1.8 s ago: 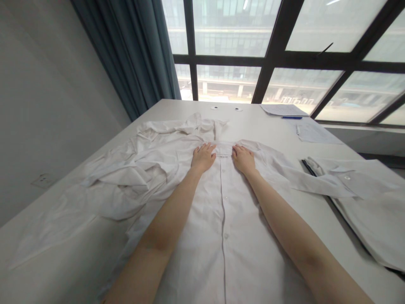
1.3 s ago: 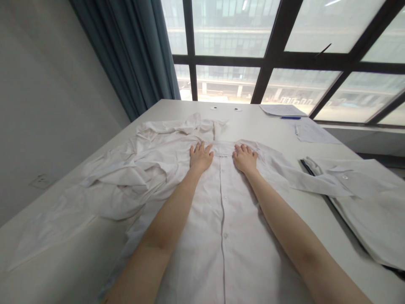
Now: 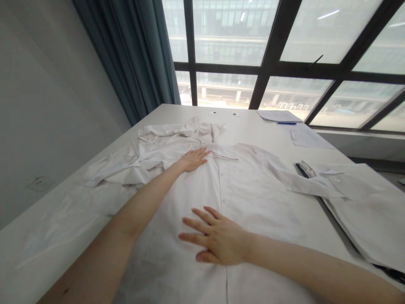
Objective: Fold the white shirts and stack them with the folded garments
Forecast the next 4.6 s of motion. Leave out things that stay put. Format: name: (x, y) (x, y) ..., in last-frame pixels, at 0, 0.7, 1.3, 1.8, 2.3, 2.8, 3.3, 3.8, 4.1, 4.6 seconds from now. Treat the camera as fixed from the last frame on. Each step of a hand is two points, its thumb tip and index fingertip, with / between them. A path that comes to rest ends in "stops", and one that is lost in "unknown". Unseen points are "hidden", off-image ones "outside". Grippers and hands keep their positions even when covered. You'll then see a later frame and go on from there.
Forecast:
left hand: (206, 160)/(209, 152) (224, 163)/(231, 156) unknown
right hand: (196, 265)/(181, 238) (246, 192)/(236, 186) outside/(257, 280) (271, 187)/(261, 177) (243, 156)/(243, 149) (241, 161)/(235, 154) (183, 244)/(174, 224) (185, 248)/(174, 225) (183, 270)/(169, 248) (181, 293)/(164, 265)

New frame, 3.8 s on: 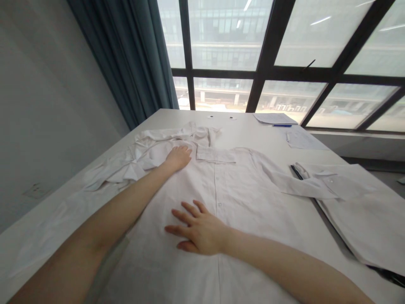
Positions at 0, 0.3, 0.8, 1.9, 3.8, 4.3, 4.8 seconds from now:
white button-up shirt: (217, 213) (217, 221) (217, 221) (217, 221) (216, 242) (216, 236) (216, 231)
left hand: (190, 155)/(190, 151) (193, 157)/(190, 146) (195, 169)/(196, 159) (151, 248)/(159, 221) outside/(201, 279) outside/(193, 252) outside/(193, 277)
right hand: (176, 253)/(167, 230) (174, 275)/(161, 253) (171, 299)/(155, 271) (286, 255)/(276, 228) (369, 169)/(357, 158) outside outside/(202, 277)

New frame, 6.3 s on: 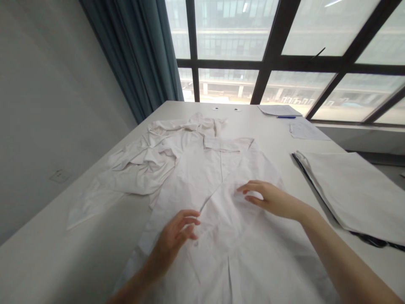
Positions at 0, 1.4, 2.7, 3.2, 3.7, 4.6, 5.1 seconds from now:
left hand: (192, 223)/(197, 217) (177, 220)/(186, 216) (181, 217)/(184, 223) (191, 233)/(196, 239) (180, 215)/(184, 207) (183, 220)/(190, 215) (193, 242)/(201, 245)
right hand: (246, 198)/(237, 194) (273, 176)/(267, 163) (280, 172)/(274, 173) (278, 173)/(272, 172) (279, 173)/(272, 168) (284, 173)/(278, 172) (275, 170)/(277, 163)

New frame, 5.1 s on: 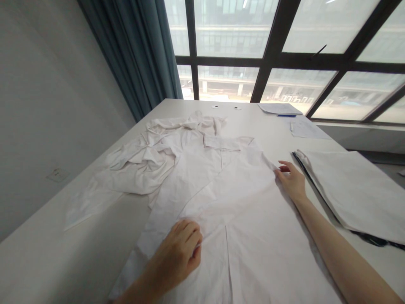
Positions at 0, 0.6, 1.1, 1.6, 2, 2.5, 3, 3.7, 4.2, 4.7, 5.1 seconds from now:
left hand: (193, 243)/(202, 246) (199, 249)/(217, 234) (199, 252)/(219, 240) (199, 253)/(219, 240) (198, 254)/(218, 239) (198, 254)/(218, 239) (197, 251)/(219, 239) (201, 250)/(212, 228) (198, 245)/(211, 223) (182, 217)/(186, 209) (185, 218)/(188, 210)
right hand: (276, 169)/(278, 162) (253, 174)/(248, 164) (251, 157)/(254, 150) (256, 147)/(253, 144) (254, 143)/(254, 140) (254, 138)/(251, 136) (246, 157)/(247, 151) (264, 165)/(257, 160) (242, 181)/(235, 171) (256, 169)/(252, 164) (266, 167)/(261, 163)

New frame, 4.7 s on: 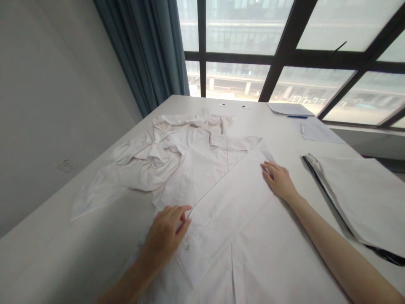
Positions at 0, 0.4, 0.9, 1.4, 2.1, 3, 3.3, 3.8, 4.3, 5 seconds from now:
left hand: (186, 217)/(191, 210) (189, 219)/(193, 211) (189, 220)/(195, 219) (202, 258)/(204, 255) (201, 267)/(199, 273) (206, 270)/(226, 248) (204, 270)/(226, 250) (204, 271)/(226, 250) (202, 250)/(217, 233) (201, 248)/(217, 234)
right hand: (264, 172)/(260, 166) (276, 170)/(270, 165) (283, 171)/(275, 165) (286, 173)/(276, 165) (287, 175)/(277, 166) (237, 183)/(232, 170) (246, 165)/(247, 155) (254, 150)/(256, 144) (239, 170)/(235, 158) (254, 171)/(251, 162)

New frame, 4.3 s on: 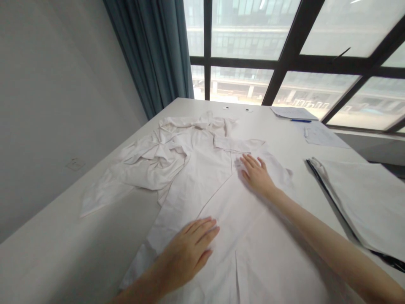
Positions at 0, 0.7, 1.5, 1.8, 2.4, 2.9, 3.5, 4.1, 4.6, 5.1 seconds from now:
left hand: (207, 247)/(221, 231) (206, 246)/(221, 232) (151, 158)/(144, 145) (159, 144)/(163, 137) (198, 171)/(208, 156) (194, 170)/(199, 162) (193, 171)/(202, 162) (183, 162)/(188, 151) (188, 163)/(187, 152) (188, 162)/(187, 160)
right hand: (243, 171)/(238, 159) (258, 173)/(254, 164) (264, 173)/(259, 168) (264, 172)/(258, 166) (257, 176)/(250, 175) (251, 233)/(245, 217) (251, 206)/(251, 210) (260, 203)/(262, 208) (263, 197)/(269, 197) (278, 204)/(266, 182)

